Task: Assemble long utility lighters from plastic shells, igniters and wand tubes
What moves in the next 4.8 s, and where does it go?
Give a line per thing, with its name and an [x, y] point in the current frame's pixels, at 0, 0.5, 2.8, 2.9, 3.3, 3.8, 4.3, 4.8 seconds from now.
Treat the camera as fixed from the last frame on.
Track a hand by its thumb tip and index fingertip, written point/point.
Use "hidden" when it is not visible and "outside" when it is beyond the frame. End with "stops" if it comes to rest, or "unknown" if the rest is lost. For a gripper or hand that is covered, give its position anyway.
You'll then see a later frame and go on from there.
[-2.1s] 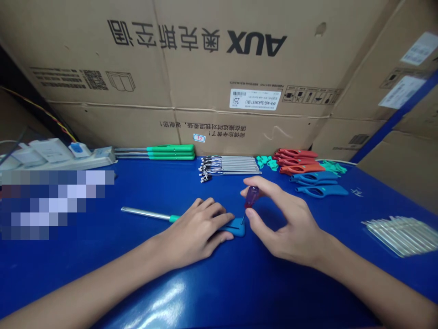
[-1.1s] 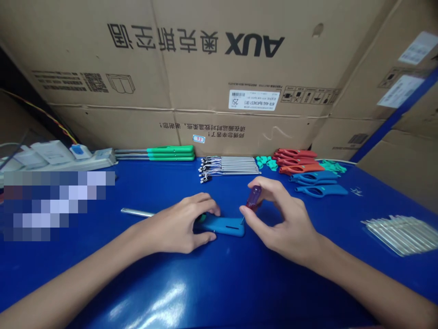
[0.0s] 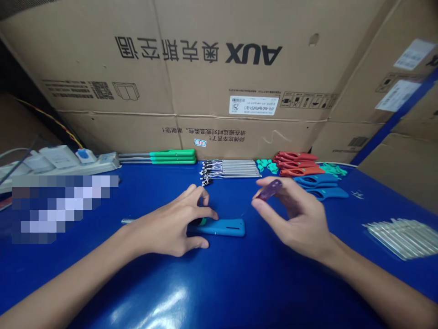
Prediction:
blue utility lighter with metal wand: [200, 226] [178, 194] [167, 165] [167, 165] [171, 164] [167, 165] stops
small screwdriver with purple handle: [264, 195] [275, 183] [268, 186] [268, 186] [338, 155] [290, 193] [274, 187] [227, 168]
blue plastic shell half: [326, 192] [326, 192] [326, 192] [326, 192] [326, 192] [241, 216] [224, 212] [235, 226]
blue plastic shell half: [326, 195] [326, 195] [326, 195] [326, 195] [326, 195] [241, 220] [223, 215] [235, 231]
left hand: [207, 243]/[218, 222] [177, 195]/[183, 195] [170, 170]/[168, 163] unknown
right hand: [256, 201]/[256, 189] [267, 188]/[269, 176] [262, 192]/[260, 183] [262, 190]/[260, 182] [322, 159]/[328, 161] [283, 193]/[287, 190] [264, 191]/[272, 189] [217, 169]/[223, 166]

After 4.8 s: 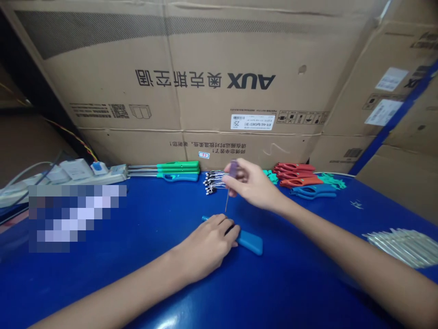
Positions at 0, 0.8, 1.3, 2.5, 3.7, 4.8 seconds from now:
small screwdriver with purple handle: [231, 180] [201, 206] [195, 219] [231, 209] [259, 220] [252, 210]
blue plastic shell half: [238, 236] [235, 238] hidden [229, 231] [238, 234] [238, 217]
blue plastic shell half: [238, 240] [235, 243] hidden [229, 238] [236, 240] [236, 240]
left hand: [235, 242]/[237, 237] [227, 251]/[229, 216] [224, 251]/[220, 245] [227, 251]/[226, 230] [229, 251]/[220, 228] [219, 236]/[219, 230]
right hand: [221, 180]/[226, 178] [200, 215]/[203, 213] [194, 231]/[195, 223] [224, 219]/[224, 212] [260, 242]/[255, 230] [248, 214]/[241, 213]

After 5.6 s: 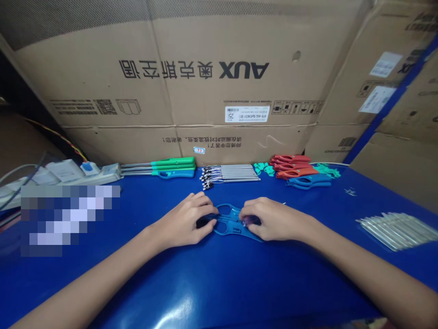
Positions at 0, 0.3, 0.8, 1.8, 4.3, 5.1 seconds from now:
small screwdriver with purple handle: [250, 219] [251, 219] [250, 216] [258, 203] [272, 191] [272, 191]
green plastic trigger: hidden hidden hidden hidden [338, 159] [232, 212]
left hand: [216, 221]/[220, 217] [215, 218]/[216, 218] [214, 219]/[215, 224] [216, 219]/[214, 224] [214, 218]/[211, 224] [221, 216]/[225, 213]
right hand: [250, 224]/[243, 226] [250, 224]/[243, 227] [249, 220]/[244, 224] [245, 209]/[245, 208] [333, 150]/[336, 147] [237, 214]/[236, 210]

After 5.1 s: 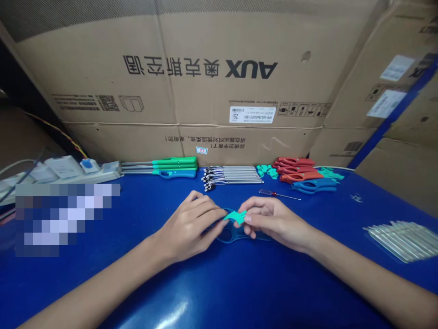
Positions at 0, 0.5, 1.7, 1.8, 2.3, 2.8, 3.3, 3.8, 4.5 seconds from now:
green plastic trigger: [236, 217] [235, 223] [232, 229] [232, 229] [233, 228] [232, 228] [231, 229] stops
left hand: [225, 220]/[229, 217] [225, 223]/[229, 224] [221, 239]/[221, 228] stops
right hand: [242, 220]/[240, 214] [245, 227]/[240, 227] [243, 230]/[238, 232] [243, 231]/[238, 233] [244, 230]/[238, 231] [244, 231]/[239, 231] [243, 230]/[238, 233] [243, 230]/[236, 232] [249, 234]/[232, 234]

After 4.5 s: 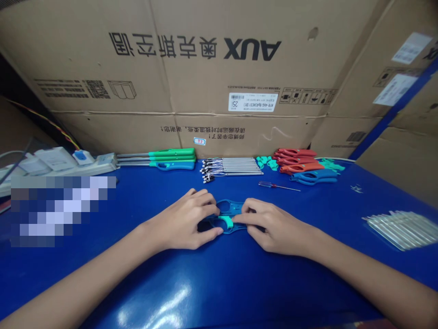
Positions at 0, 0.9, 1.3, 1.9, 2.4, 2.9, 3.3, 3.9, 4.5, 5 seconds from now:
blue plastic shell half: [236, 225] [238, 232] [239, 232] [239, 233] [239, 232] stops
green plastic trigger: [227, 220] [231, 228] stops
wired igniter with metal tube: hidden hidden hidden hidden hidden hidden [228, 174] [223, 171] [202, 192] [217, 183]
left hand: [220, 230]/[220, 220] [222, 240]/[222, 228] [223, 240]/[223, 227] [223, 239]/[223, 227] [222, 238]/[223, 227] [222, 239]/[222, 226] [223, 238]/[223, 225] [220, 213]/[220, 215] [210, 193]/[218, 172] [211, 193]/[217, 183]
right hand: [248, 225]/[231, 225] [252, 231]/[235, 239] [251, 230]/[235, 240] [249, 227]/[234, 237] [247, 225]/[232, 234] [252, 177]/[246, 176] [244, 174]/[242, 177] [242, 174]/[236, 176] [219, 187]/[209, 189] [250, 182]/[241, 183]

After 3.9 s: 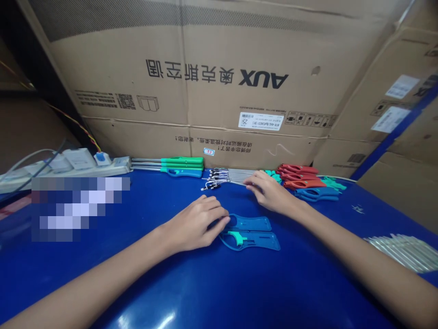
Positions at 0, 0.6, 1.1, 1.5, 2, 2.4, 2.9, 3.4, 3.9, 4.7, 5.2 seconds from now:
wired igniter with metal tube: [231, 182] [215, 199] [227, 192] [228, 201] [226, 205] [224, 213] [223, 225] [223, 226] [223, 228] stops
left hand: [229, 221]/[228, 223] [222, 201]/[231, 183] [223, 201]/[229, 192] [222, 206]/[227, 201] [221, 209]/[226, 206] [220, 215]/[223, 216] [221, 227]/[224, 228] [220, 228]/[225, 229] [219, 231]/[223, 233] [225, 233]/[224, 232] [235, 243]/[232, 233]
right hand: [248, 186]/[242, 187] [230, 196]/[220, 197] [256, 194]/[248, 194] [264, 218]/[262, 207] [258, 217]/[258, 220] [262, 224]/[258, 228] [267, 238]/[256, 240] [266, 241]/[254, 246] [265, 243]/[254, 250] [258, 242]/[249, 251] [254, 238]/[247, 238]

